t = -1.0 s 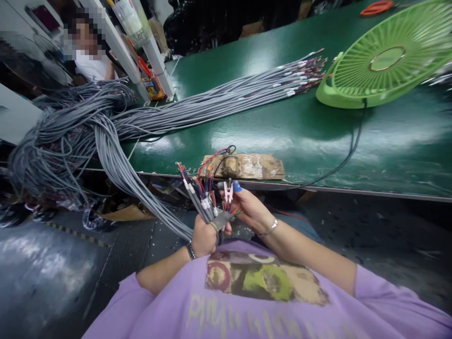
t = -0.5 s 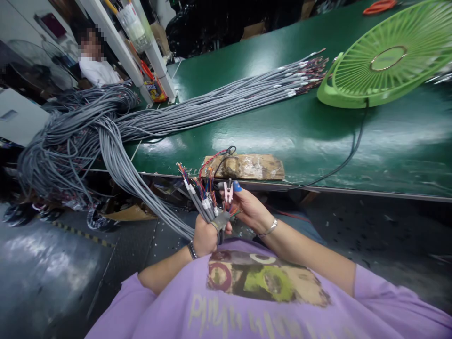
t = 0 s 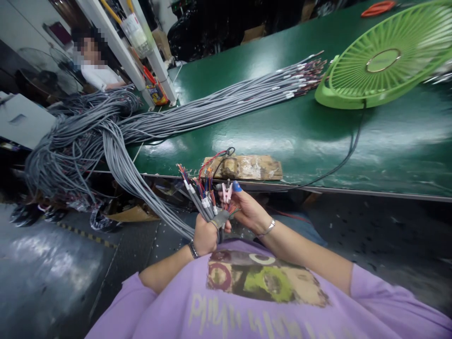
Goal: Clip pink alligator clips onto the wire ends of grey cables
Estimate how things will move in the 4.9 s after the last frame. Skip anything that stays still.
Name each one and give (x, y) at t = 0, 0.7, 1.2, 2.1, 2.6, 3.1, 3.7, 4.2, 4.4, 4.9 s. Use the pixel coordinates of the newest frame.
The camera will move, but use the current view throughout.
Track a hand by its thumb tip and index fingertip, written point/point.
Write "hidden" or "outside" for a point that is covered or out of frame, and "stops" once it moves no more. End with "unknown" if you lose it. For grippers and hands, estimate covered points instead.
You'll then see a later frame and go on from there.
right hand: (232, 180)/(221, 190) (227, 214)/(231, 215) (221, 214)/(228, 215) (232, 185)/(229, 199) (232, 183)/(222, 192) (235, 180)/(223, 195) (223, 214)/(231, 213) (229, 200)/(232, 207) (232, 188)/(230, 199) (231, 182)/(218, 192)

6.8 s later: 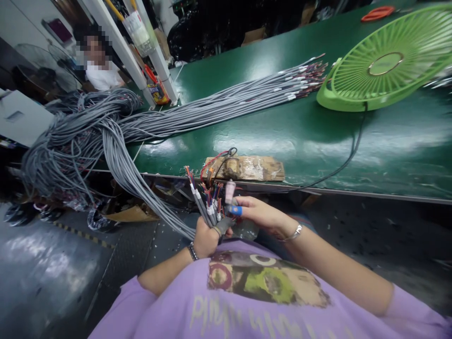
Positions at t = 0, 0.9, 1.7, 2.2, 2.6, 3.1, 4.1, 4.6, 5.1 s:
bundle of grey cables: (208, 214) (210, 214) (201, 208) (207, 209) (207, 206) (210, 204) (209, 211) (202, 209) (208, 207)
left hand: (233, 218)/(230, 231) (234, 221)/(231, 227) (225, 212)/(222, 220) (232, 217)/(227, 229) (231, 214)/(226, 222) (235, 212)/(230, 218) (231, 216)/(230, 230) (225, 211)/(225, 221) (232, 208)/(228, 218)
right hand: (229, 210)/(230, 215) (220, 214)/(226, 216) (231, 211)/(235, 216) (224, 205)/(231, 208) (235, 182)/(231, 197) (232, 184)/(225, 193) (226, 210)/(230, 212) (235, 188)/(232, 199) (231, 179)/(226, 190)

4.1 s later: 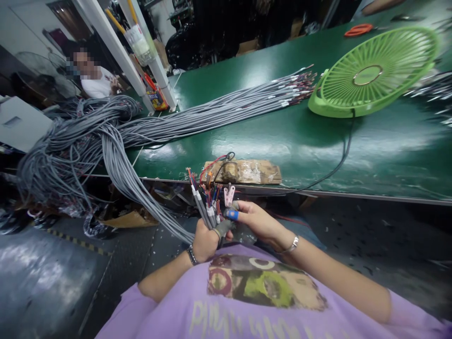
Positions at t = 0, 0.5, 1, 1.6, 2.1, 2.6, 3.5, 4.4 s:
left hand: (230, 219)/(230, 233) (225, 214)/(224, 224) (232, 211)/(228, 221) (232, 212)/(230, 222) (232, 212)/(228, 220) (230, 212)/(228, 224) (228, 220)/(227, 229) (225, 215)/(223, 224)
right hand: (226, 213)/(229, 215) (234, 192)/(231, 202) (230, 183)/(225, 193) (229, 184)/(224, 193) (231, 181)/(222, 193) (235, 182)/(224, 196) (226, 217)/(231, 220) (235, 198)/(230, 208)

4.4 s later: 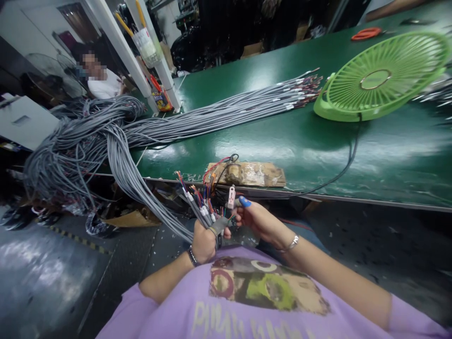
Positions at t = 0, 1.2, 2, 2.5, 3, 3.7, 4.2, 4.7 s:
bundle of grey cables: (204, 215) (208, 216) (210, 209) (211, 209) (213, 210) (210, 217) (209, 210) (212, 209)
left hand: (229, 217)/(225, 226) (229, 221)/(228, 233) (236, 212)/(229, 220) (237, 215)/(232, 224) (237, 214)/(232, 223) (230, 220)/(230, 233) (235, 214)/(230, 222) (238, 214)/(231, 222)
right hand: (238, 200)/(233, 210) (227, 212)/(234, 219) (236, 190)/(227, 202) (235, 186)/(219, 196) (236, 188)/(220, 200) (228, 217)/(236, 221) (236, 188)/(230, 200) (236, 187)/(224, 198)

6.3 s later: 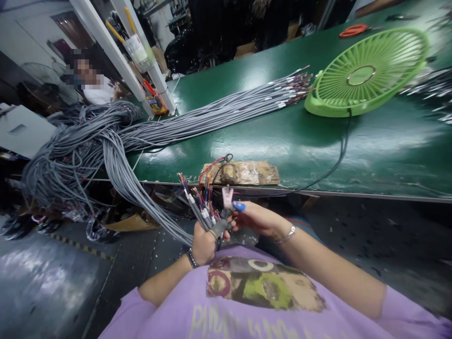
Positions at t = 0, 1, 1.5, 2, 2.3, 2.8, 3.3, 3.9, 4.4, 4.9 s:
bundle of grey cables: (204, 218) (212, 220) (206, 216) (198, 214) (207, 210) (210, 210) (205, 213) (208, 207) (205, 214) (205, 212)
left hand: (228, 219)/(227, 229) (236, 228)/(231, 238) (227, 220)/(226, 232) (222, 215)/(221, 224) (231, 214)/(229, 221) (235, 216)/(231, 222) (231, 219)/(229, 227) (232, 213)/(229, 219) (232, 220)/(228, 228) (229, 212)/(226, 220)
right hand: (229, 205)/(229, 215) (223, 214)/(230, 216) (221, 219)/(227, 219) (230, 207)/(231, 213) (231, 190)/(222, 201) (231, 189)/(217, 196) (229, 191)/(224, 199) (229, 188)/(217, 196) (233, 188)/(225, 200) (230, 189)/(219, 196)

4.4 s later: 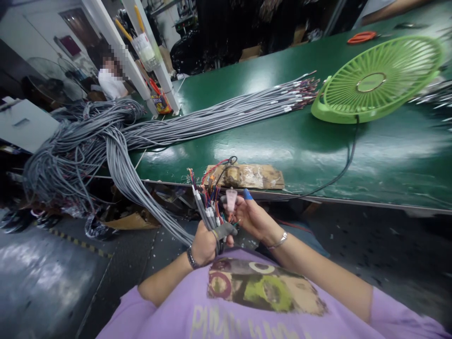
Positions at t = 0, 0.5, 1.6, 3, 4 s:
bundle of grey cables: (208, 216) (207, 214) (208, 216) (208, 219) (200, 221)
left hand: (235, 222)/(231, 231) (233, 215)/(229, 223) (230, 214)/(229, 228) (230, 218)/(228, 233) (226, 223)/(225, 225)
right hand: (237, 191)/(228, 202) (233, 191)/(222, 198) (233, 191)/(222, 195) (230, 217)/(228, 217) (226, 216)/(230, 220)

